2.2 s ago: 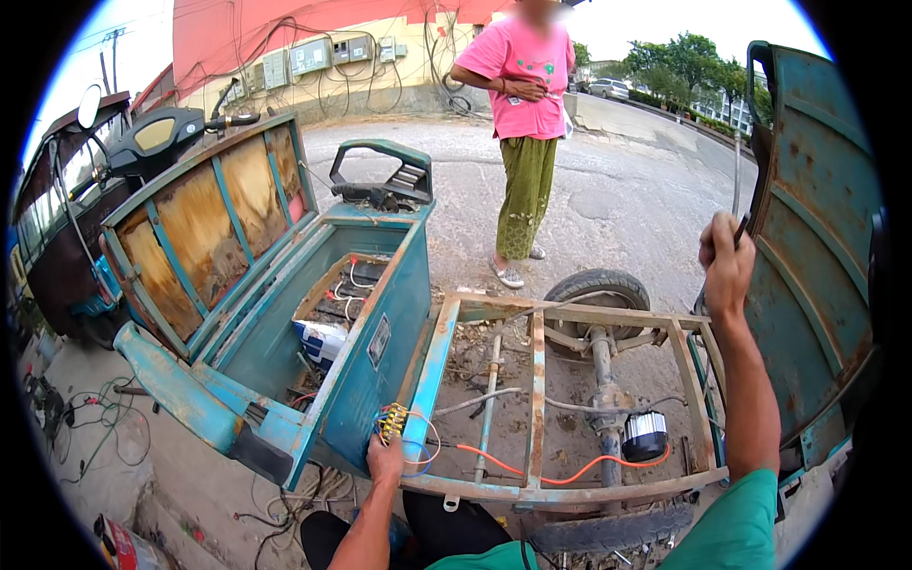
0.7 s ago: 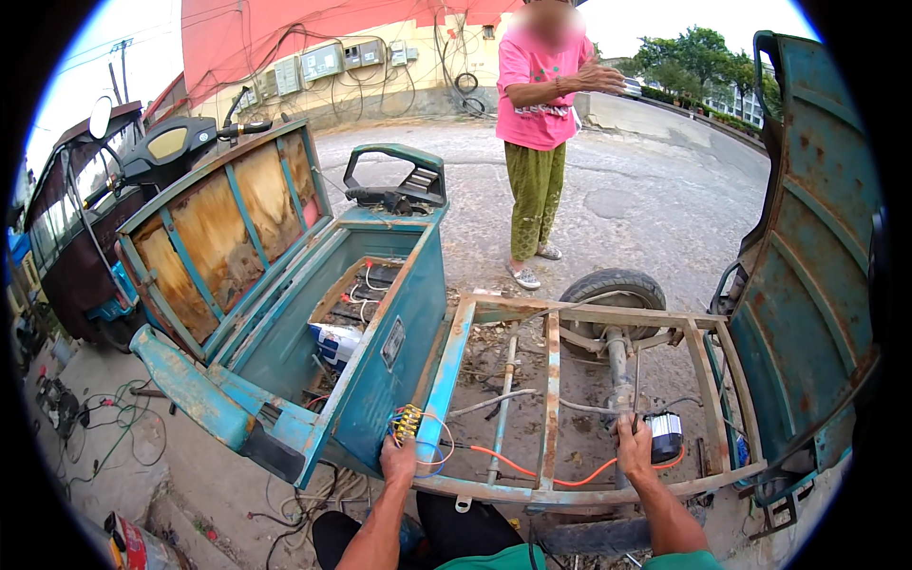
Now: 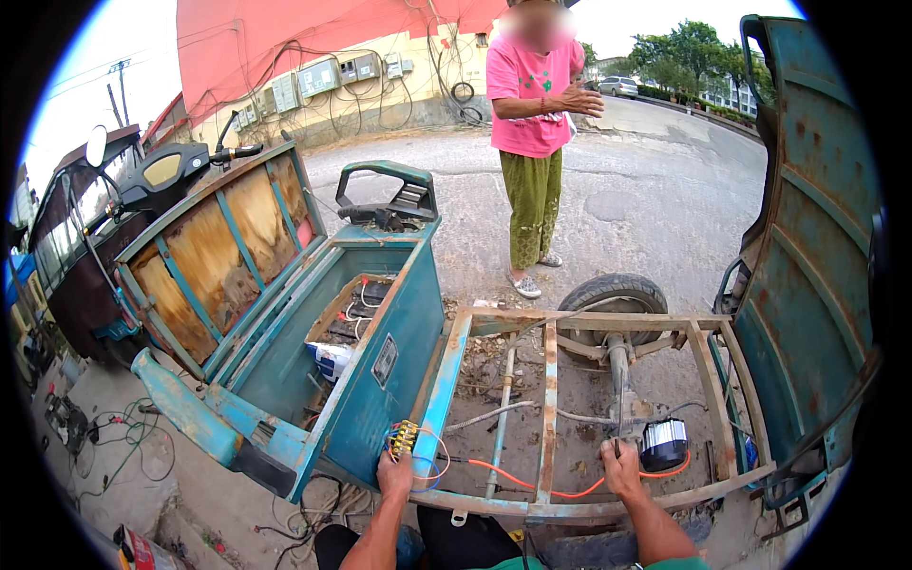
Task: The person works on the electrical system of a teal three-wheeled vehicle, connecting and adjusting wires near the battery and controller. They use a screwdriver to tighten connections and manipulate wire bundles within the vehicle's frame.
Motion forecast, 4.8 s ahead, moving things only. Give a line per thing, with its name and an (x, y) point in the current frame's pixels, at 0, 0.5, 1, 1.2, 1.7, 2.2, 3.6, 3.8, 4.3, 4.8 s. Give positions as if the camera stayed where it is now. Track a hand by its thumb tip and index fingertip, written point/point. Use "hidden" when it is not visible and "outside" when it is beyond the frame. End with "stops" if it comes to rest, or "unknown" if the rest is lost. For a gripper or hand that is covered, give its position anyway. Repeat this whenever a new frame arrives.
metal T-handle socket wrench: (620, 420) (619, 421) (683, 350) (645, 386) (618, 429) (606, 436) (590, 439) (591, 432) (513, 463) (451, 461)
right hand: (605, 443)/(603, 458) (603, 445)/(600, 460) (665, 375)/(656, 397) (634, 412)/(627, 432) (607, 457)/(603, 473) (594, 462)/(592, 475) (585, 472)/(582, 483) (600, 466)/(592, 479) (565, 482)/(548, 507) (493, 476)/(492, 501)

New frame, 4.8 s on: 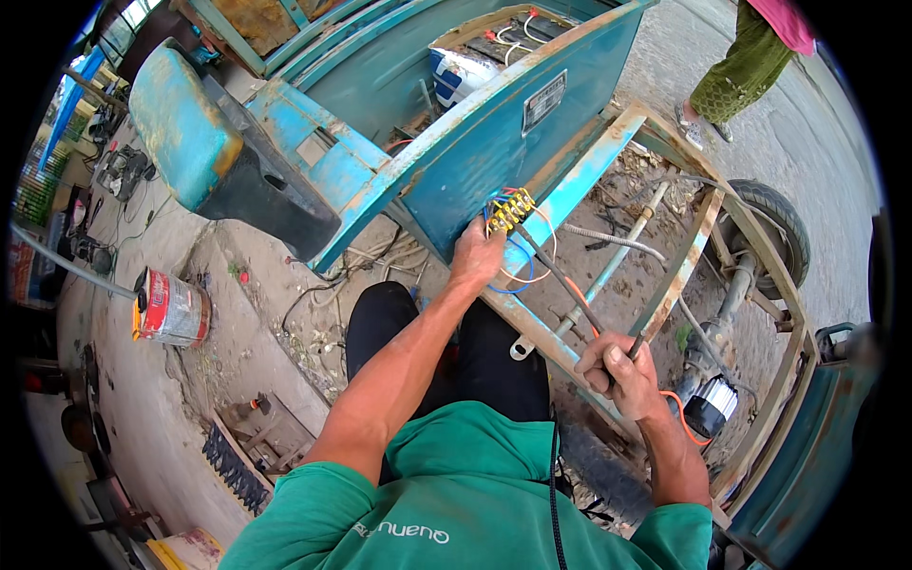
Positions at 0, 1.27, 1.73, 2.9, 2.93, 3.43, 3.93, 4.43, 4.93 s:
metal T-handle socket wrench: (569, 286) (561, 267) (579, 258) (572, 260) (574, 261) (630, 294) (656, 304) (661, 302) (666, 293)
right hand: (611, 345)/(581, 368) (602, 334)/(593, 319) (611, 295)/(591, 269) (621, 290)/(607, 272) (624, 290)/(611, 271) (673, 348)/(663, 335) (676, 357)/(669, 347) (682, 354)/(675, 344) (684, 353)/(678, 341)

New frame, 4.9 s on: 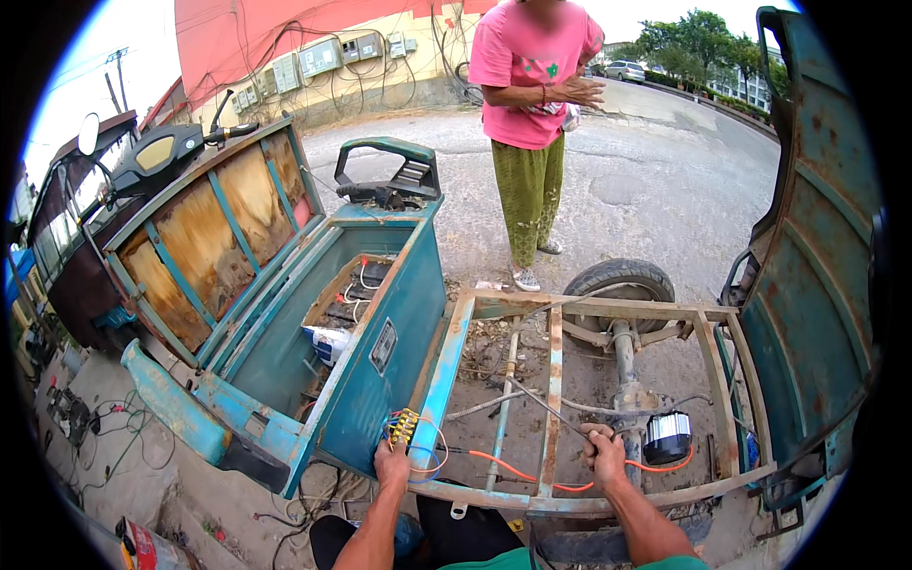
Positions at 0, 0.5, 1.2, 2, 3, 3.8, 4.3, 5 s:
metal T-handle socket wrench: (550, 409) (557, 404) (562, 335) (586, 364) (534, 397) (549, 403) (543, 413) (549, 347)
right hand: (594, 433)/(584, 430) (600, 428)/(589, 426) (620, 393)/(605, 380) (618, 421)/(614, 397) (567, 456)/(559, 427) (565, 456)/(558, 434) (560, 459)/(554, 436) (566, 383)/(569, 359)

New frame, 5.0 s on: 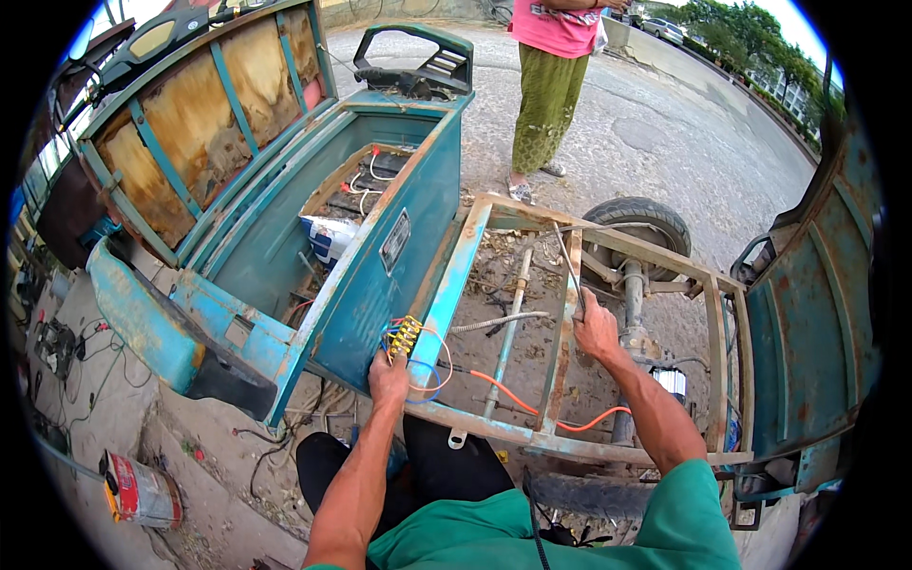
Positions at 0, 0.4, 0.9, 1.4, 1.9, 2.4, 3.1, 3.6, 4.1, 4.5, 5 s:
metal T-handle socket wrench: (570, 271) (578, 256) (574, 254) (577, 251) (577, 251) (567, 237) (572, 249) stops
right hand: (579, 314)/(585, 288) (573, 290)/(587, 271) (555, 305)/(585, 267) (564, 298)/(586, 273) (578, 289)/(581, 271) (564, 297)/(580, 265) (575, 296)/(595, 277) (619, 305)/(635, 281) (721, 255)/(699, 239) (793, 274)/(756, 222) (495, 447)/(481, 416)

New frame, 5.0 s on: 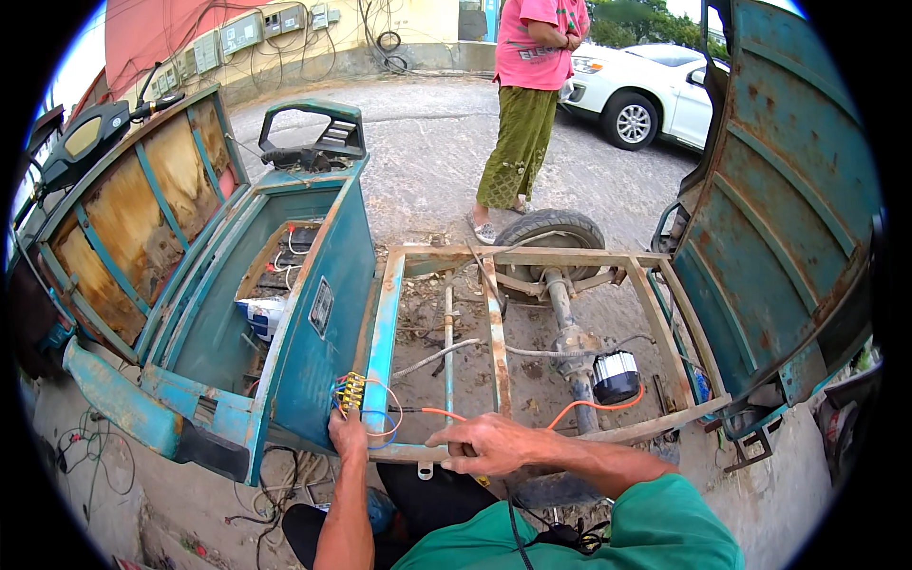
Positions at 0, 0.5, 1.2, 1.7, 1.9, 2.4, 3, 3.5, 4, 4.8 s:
thin white and orange wire loop: (399, 408) (399, 408) (399, 408) (399, 408) (399, 408) (399, 408) (399, 408) (399, 408) (399, 408) (395, 429)
right hand: (456, 465)/(435, 442) (461, 450)/(448, 434) (461, 449)/(451, 437) (460, 450)/(452, 436) (460, 450)/(452, 437) (462, 450)/(454, 439) (465, 450)/(457, 438) (466, 449)/(458, 437) (468, 444)/(459, 435) (350, 396)/(355, 389)

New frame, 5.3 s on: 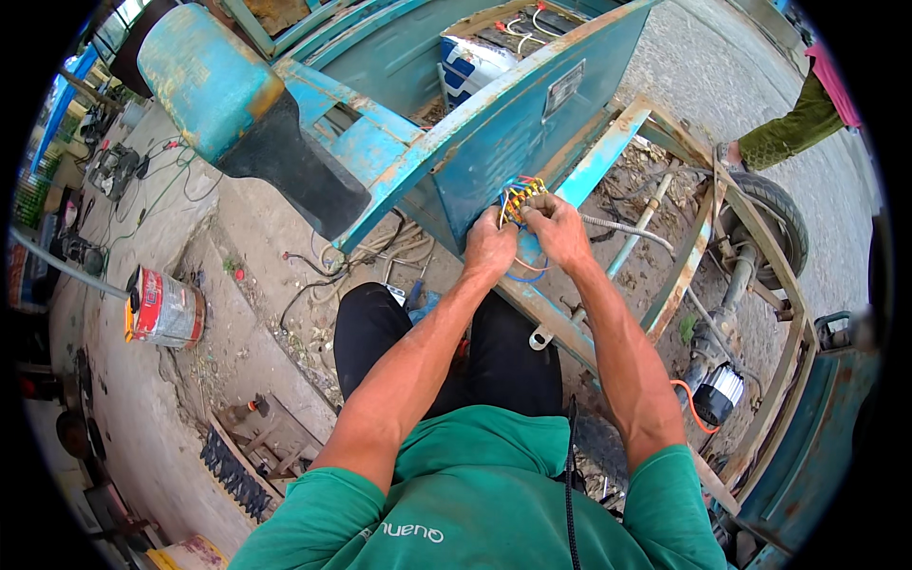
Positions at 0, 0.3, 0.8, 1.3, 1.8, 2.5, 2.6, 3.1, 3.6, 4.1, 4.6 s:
thin white and orange wire loop: (536, 268) (538, 269) (552, 264) (565, 240) (582, 239) (583, 226) (584, 229) (554, 261) (573, 253) (570, 249) (571, 246)
left hand: (510, 224)/(507, 221) (510, 225)/(508, 219) (509, 224)/(508, 221) (508, 224)/(509, 222) (517, 217)/(511, 220) (500, 216)/(509, 217) (502, 215)/(512, 217) (491, 211)/(507, 214) stops
right hand: (527, 209)/(529, 212) (528, 201)/(527, 209) (533, 192)/(528, 203) (570, 230)/(570, 232) (578, 222)/(576, 230) (588, 213)/(590, 205) (586, 209)/(588, 198) (554, 203)/(555, 190) (546, 194)/(539, 183) (540, 182)/(535, 184) (528, 179)/(534, 186)

